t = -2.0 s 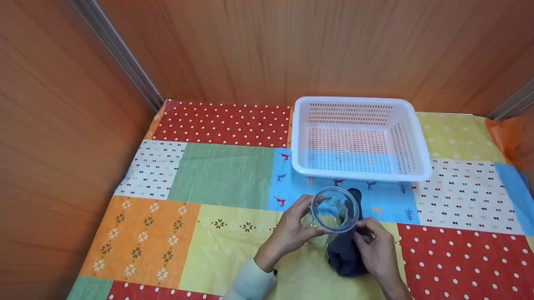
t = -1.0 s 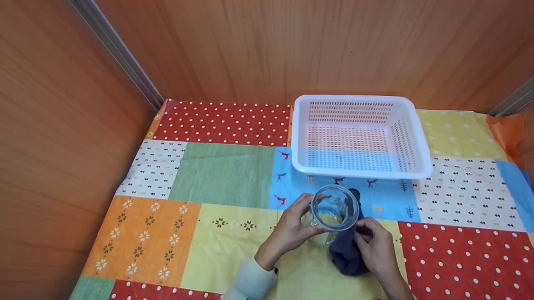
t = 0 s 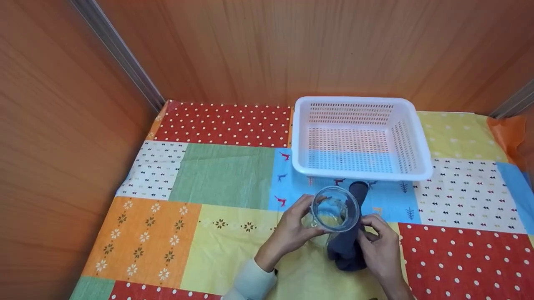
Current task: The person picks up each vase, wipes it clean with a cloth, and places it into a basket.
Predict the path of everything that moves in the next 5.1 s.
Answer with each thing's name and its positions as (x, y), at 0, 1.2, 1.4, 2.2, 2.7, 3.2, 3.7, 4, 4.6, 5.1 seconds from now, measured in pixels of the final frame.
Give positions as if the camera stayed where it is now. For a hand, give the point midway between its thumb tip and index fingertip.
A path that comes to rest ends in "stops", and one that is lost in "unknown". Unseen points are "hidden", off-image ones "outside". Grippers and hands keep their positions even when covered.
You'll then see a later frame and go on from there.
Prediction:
right hand: (350, 224) (349, 228) (350, 224) (349, 232) (349, 232) (349, 225) (348, 232) stops

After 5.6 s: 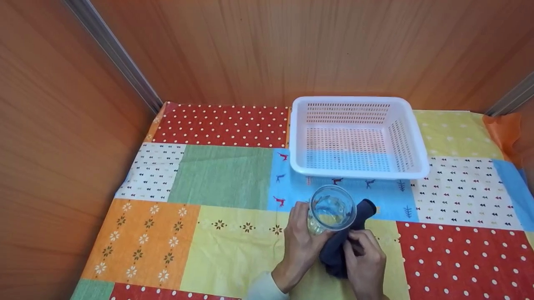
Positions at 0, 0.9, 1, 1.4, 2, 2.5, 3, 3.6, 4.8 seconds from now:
right hand: (342, 236) (343, 234) (343, 232) (344, 231) (345, 226) (346, 228) (347, 232) stops

